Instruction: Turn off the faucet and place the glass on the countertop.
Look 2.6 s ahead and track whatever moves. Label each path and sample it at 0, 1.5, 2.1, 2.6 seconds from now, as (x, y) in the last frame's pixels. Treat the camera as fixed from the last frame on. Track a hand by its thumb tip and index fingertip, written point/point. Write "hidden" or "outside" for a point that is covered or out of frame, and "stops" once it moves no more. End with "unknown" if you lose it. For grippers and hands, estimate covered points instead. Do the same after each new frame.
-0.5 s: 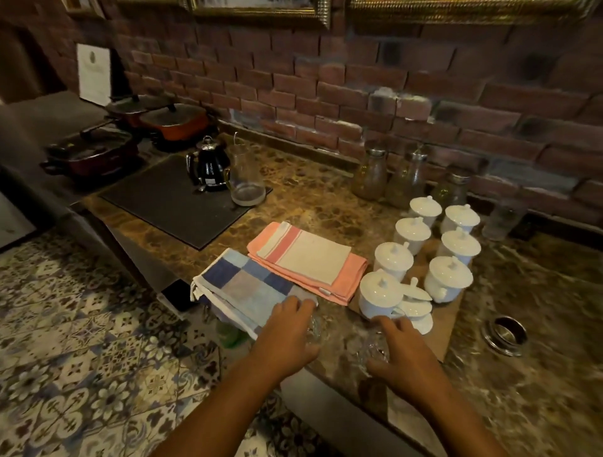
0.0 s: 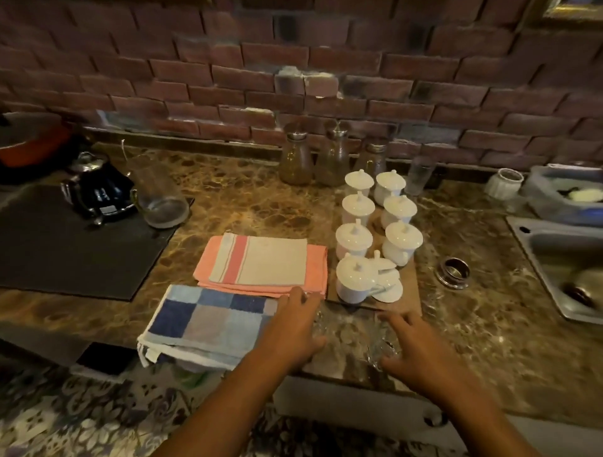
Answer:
small clear drinking glass: (318, 325) (361, 333) (357, 325) (360, 326)
small clear drinking glass: (383, 343) (418, 340) (408, 334) (401, 335)
left hand: (329, 333)/(322, 292) (371, 352)/(363, 314) (369, 336)/(365, 299) (369, 338)/(366, 296)
right hand: (374, 357)/(374, 309) (410, 351)/(407, 310) (401, 343)/(399, 303) (396, 346)/(393, 307)

